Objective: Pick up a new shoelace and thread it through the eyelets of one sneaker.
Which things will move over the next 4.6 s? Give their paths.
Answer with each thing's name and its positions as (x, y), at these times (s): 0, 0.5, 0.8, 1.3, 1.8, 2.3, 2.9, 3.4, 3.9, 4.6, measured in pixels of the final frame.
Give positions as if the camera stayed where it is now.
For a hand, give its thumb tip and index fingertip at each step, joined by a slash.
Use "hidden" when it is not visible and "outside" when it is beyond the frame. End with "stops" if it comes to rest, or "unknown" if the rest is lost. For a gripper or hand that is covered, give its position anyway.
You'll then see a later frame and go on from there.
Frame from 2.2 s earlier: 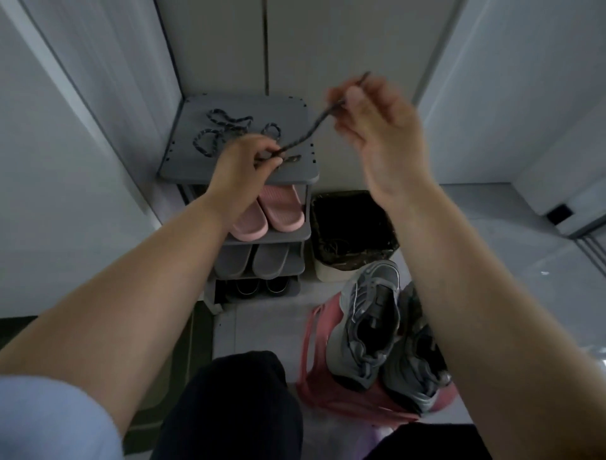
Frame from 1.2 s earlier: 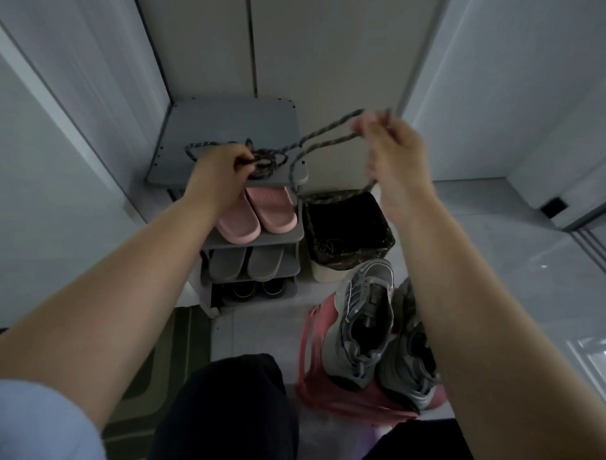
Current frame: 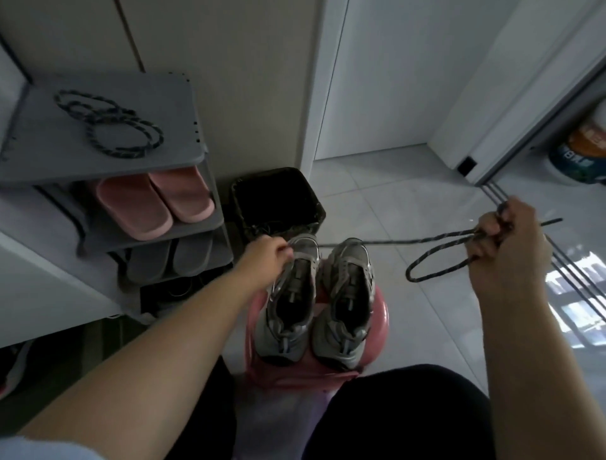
dark patterned shoelace: (426, 248) (373, 270) (359, 264) (374, 268) (368, 272) (370, 281) (369, 286) (373, 307) (370, 283) (378, 299)
left hand: (290, 250)/(287, 257) (341, 218)/(346, 214) (317, 236)/(306, 218) (343, 258)/(346, 255) (339, 251)/(343, 249) (343, 249)/(345, 248) (344, 249)/(346, 251) (344, 257)/(346, 258) (360, 265)/(348, 265) (338, 264)/(350, 258)
right hand: (502, 202)/(508, 219) (392, 243)/(391, 250) (372, 257)/(375, 251) (391, 246)/(394, 257) (369, 263)/(366, 263) (378, 272)/(370, 271) (370, 272)/(366, 267) (358, 259)/(366, 268) (368, 275)/(371, 259) (371, 278)/(365, 266)

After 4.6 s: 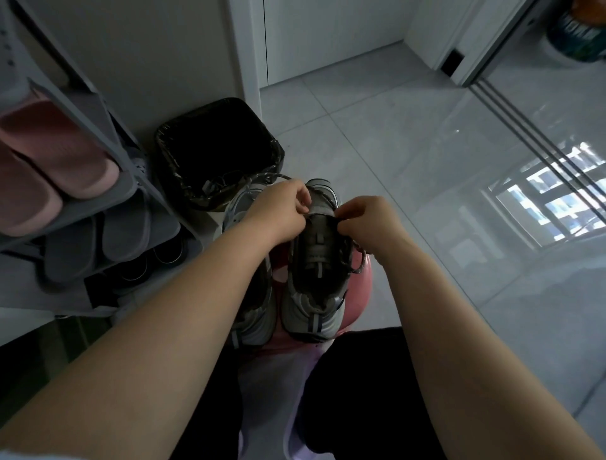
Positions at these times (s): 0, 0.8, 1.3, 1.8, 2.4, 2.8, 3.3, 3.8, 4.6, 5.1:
dark patterned shoelace: (352, 251) (315, 212) (311, 216) (318, 215) (331, 217) (331, 216) (316, 209) (325, 214) (332, 221) (289, 203)
left hand: (297, 216)/(311, 206) (311, 222)/(314, 213) (318, 221)/(325, 206) (325, 214)/(334, 204) (331, 206)/(331, 204) (323, 199)/(324, 199) (321, 206)/(317, 200) (322, 210)/(320, 202) (326, 206)/(328, 190) (289, 184)/(291, 167)
right hand: (342, 227)/(333, 212) (325, 207)/(320, 205) (331, 218)/(324, 213) (338, 211)/(331, 216) (331, 227)/(334, 206) (335, 206)/(339, 218) (327, 217)/(321, 214) (323, 206)/(321, 208) (313, 233)/(321, 191) (330, 212)/(332, 195)

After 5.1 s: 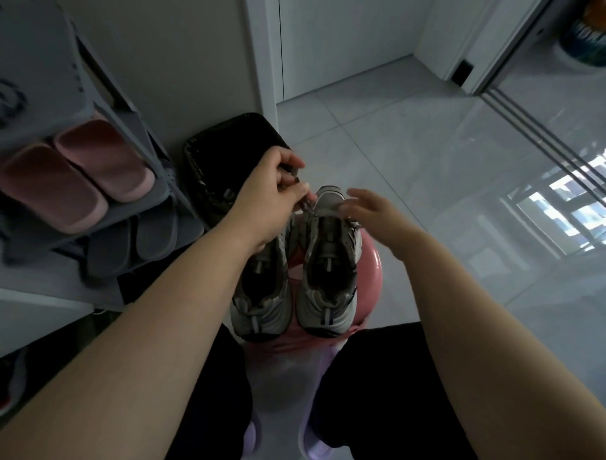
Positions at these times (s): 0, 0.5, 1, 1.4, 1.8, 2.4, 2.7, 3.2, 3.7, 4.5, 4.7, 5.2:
dark patterned shoelace: (303, 201) (350, 223) (330, 156) (309, 188) (298, 222) (315, 226) (321, 197) (295, 234) (324, 219) (317, 221) (312, 244) (315, 233)
left hand: (304, 185)/(305, 169) (330, 220)/(328, 194) (331, 212)/(327, 197) (302, 196)/(293, 186) (279, 208)/(281, 192) (306, 227)/(300, 223) (309, 208)/(306, 225) (271, 193)/(261, 212) (314, 226)/(313, 231) (308, 217)/(300, 233) (317, 204)/(309, 225) (305, 209)/(298, 211)
right hand: (341, 212)/(343, 197) (360, 227)/(363, 228) (306, 109)/(307, 124) (328, 215)/(331, 208) (329, 219)/(322, 212) (330, 227)/(333, 214) (326, 230)/(328, 206) (339, 220)/(332, 211) (338, 212)/(347, 220) (333, 212)/(331, 217) (343, 202)/(344, 217) (339, 211)/(338, 211)

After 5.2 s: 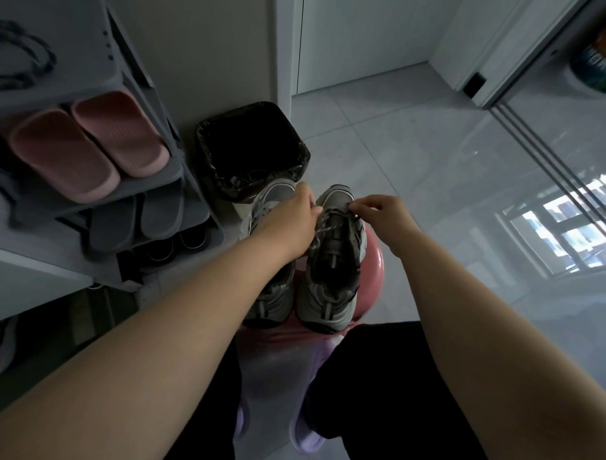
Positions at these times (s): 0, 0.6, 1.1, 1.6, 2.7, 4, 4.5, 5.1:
dark patterned shoelace: (326, 226) (345, 214) (310, 202) (359, 190) (372, 239) (345, 223) (354, 217) (326, 224)
left hand: (321, 200)/(312, 202) (342, 214)/(331, 224) (306, 194)/(315, 190) (268, 202)/(281, 207) (359, 213)/(344, 223) (335, 223)/(335, 222) (330, 213)/(334, 218) (299, 198)/(296, 210)
right hand: (350, 207)/(349, 206) (357, 209)/(347, 209) (318, 219)/(315, 216) (391, 104)/(371, 130) (352, 212)/(352, 213) (349, 218)/(350, 217) (341, 241)/(348, 233) (346, 236)/(356, 231)

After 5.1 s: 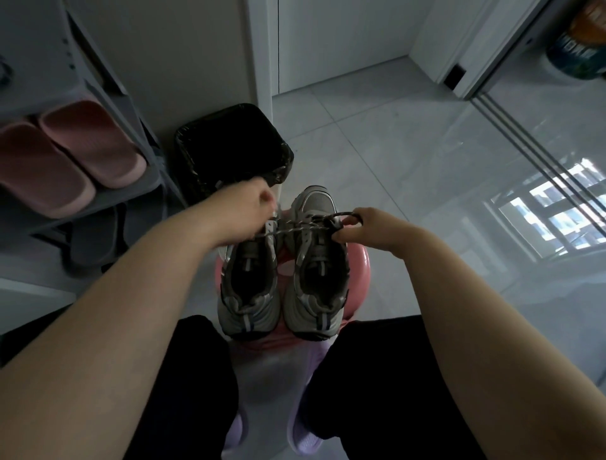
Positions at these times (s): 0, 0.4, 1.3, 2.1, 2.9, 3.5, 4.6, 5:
dark patterned shoelace: (308, 226) (285, 192) (297, 238) (310, 204) (314, 213) (305, 220) (307, 220) (308, 208)
left hand: (279, 201)/(277, 213) (226, 134)/(227, 147) (267, 256)/(257, 273) (324, 160)/(340, 168) (317, 190)/(327, 180) (297, 214)/(296, 218) (301, 216)/(304, 219) (322, 222)/(302, 196)
right hand: (331, 236)/(341, 230) (333, 237)/(339, 228) (329, 236)/(332, 216) (304, 198)/(295, 185) (325, 204)/(321, 199) (306, 224)/(308, 228) (313, 230)/(305, 222) (322, 219)/(320, 220)

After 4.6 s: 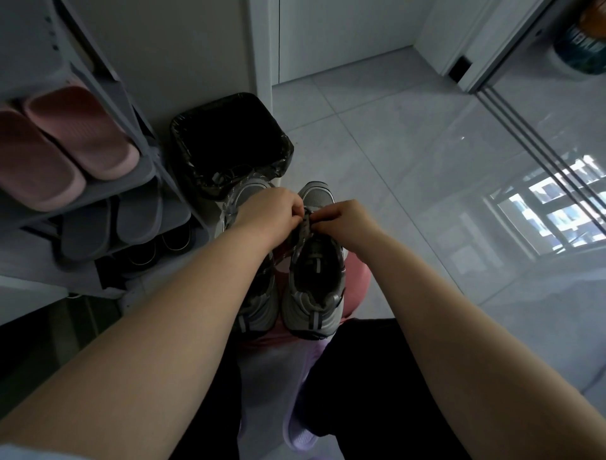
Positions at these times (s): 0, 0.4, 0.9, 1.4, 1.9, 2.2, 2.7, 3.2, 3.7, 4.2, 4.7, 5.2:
dark patterned shoelace: (308, 216) (309, 203) (360, 206) (327, 204) (369, 203) (377, 226) (355, 230) (356, 243) (357, 238) (352, 239) (353, 223) (318, 219)
left hand: (301, 212)/(304, 216) (323, 219)/(302, 191) (313, 216)/(313, 201) (314, 219)/(313, 206) (333, 221)/(313, 206) (318, 230)/(309, 226) (324, 212)/(337, 204) (337, 231)/(339, 229) (334, 226)/(329, 230) (333, 226)/(329, 226) (327, 187)/(322, 198) (302, 218)/(293, 227)
right hand: (314, 226)/(305, 218) (323, 215)/(320, 216) (423, 152)/(429, 153) (344, 189)/(342, 192) (382, 204)/(382, 203) (378, 207)/(352, 203) (355, 233)/(348, 235) (342, 232)/(348, 222) (351, 213)/(348, 203) (335, 216)/(355, 232) (330, 243)/(346, 224) (332, 243)/(339, 199)

